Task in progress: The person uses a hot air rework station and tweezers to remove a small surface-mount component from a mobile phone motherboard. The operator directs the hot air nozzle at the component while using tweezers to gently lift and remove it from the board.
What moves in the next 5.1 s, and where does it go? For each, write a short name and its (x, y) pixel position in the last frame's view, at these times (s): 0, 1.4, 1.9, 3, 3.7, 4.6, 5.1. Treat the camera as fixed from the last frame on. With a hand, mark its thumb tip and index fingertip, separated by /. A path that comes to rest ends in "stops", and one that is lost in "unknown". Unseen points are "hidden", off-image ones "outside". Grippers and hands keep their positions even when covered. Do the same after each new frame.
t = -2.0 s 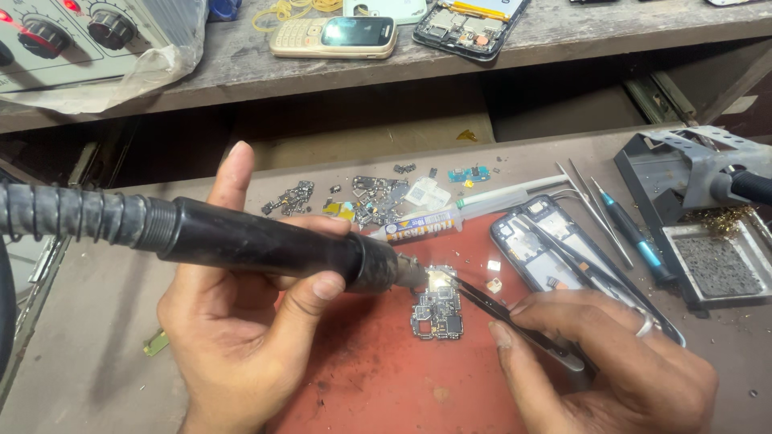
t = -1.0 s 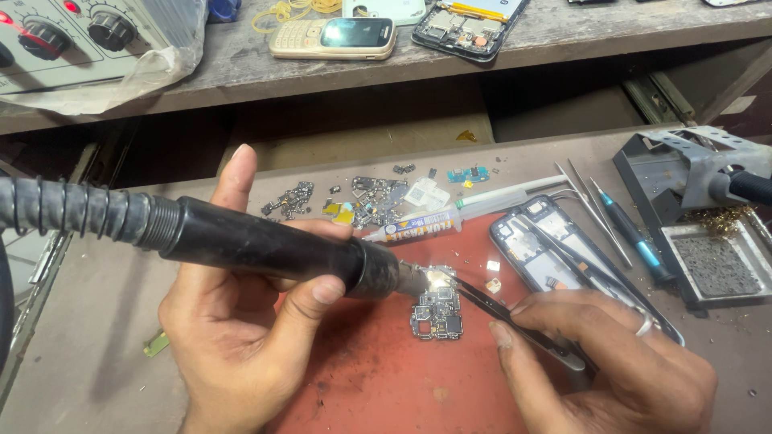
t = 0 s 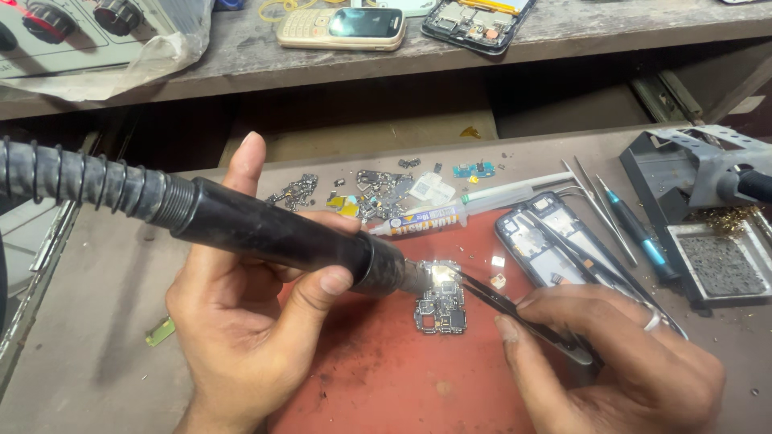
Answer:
straight metal tweezers: (523, 317) (523, 321) (533, 304) (541, 286) stops
left hand: (343, 263)/(247, 146) (342, 268)/(250, 162) (341, 267)/(246, 154) (340, 265)/(240, 161) (339, 263)/(245, 161) stops
right hand: (514, 321)/(529, 306) (518, 324)/(531, 310) (531, 308)/(544, 287) (542, 293)/(550, 273) stops

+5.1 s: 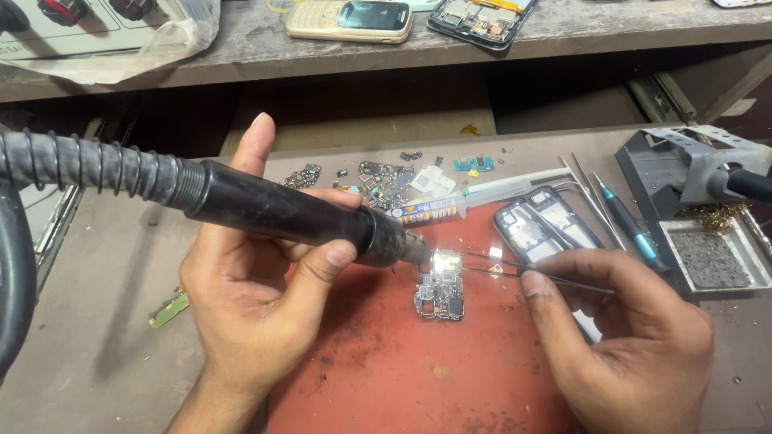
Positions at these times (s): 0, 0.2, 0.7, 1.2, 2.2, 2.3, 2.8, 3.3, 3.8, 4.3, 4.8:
black hot air gun handpiece: (298, 217) (298, 216) (300, 221) (296, 220) (304, 224) (304, 225) (304, 225) (301, 223) (306, 226) (315, 226) (316, 222)
straight metal tweezers: (534, 272) (535, 272) (534, 273) (535, 273) (534, 272) (535, 272) (529, 274) (510, 265) (559, 254) (566, 254) (552, 261)
left hand: (347, 237)/(262, 135) (347, 238)/(262, 137) (352, 244)/(263, 133) (350, 242)/(260, 132) (359, 245)/(270, 134) (357, 247)/(272, 133) (356, 249)/(269, 133) (354, 247)/(265, 131) (358, 249)/(273, 140) (364, 250)/(280, 137) (365, 250)/(284, 138)
right hand: (535, 280)/(545, 261) (534, 278)/(544, 259) (534, 278)/(543, 260) (534, 278)/(544, 259) (534, 278)/(544, 259) (536, 279)/(546, 260) (531, 281)/(538, 258) (512, 269)/(532, 242) (566, 255)/(581, 244) (562, 266)/(588, 238) (550, 270)/(572, 244)

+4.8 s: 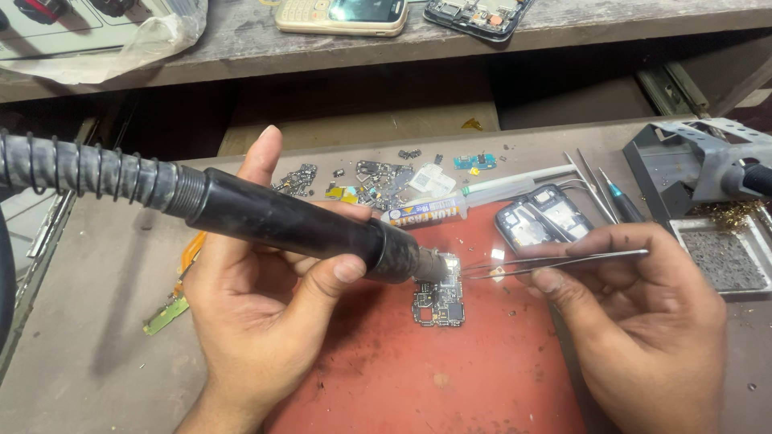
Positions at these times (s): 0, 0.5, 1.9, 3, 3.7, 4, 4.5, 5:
straight metal tweezers: (552, 262) (550, 261) (578, 258) (569, 265) (563, 273) (569, 277) (563, 283) (566, 262)
right hand: (551, 270)/(573, 243) (552, 271)/(573, 246) (574, 265)/(606, 244) (566, 273)/(601, 245) (555, 282)/(586, 251) (564, 288)/(595, 262) (550, 294)/(573, 264) (562, 271)/(571, 249)

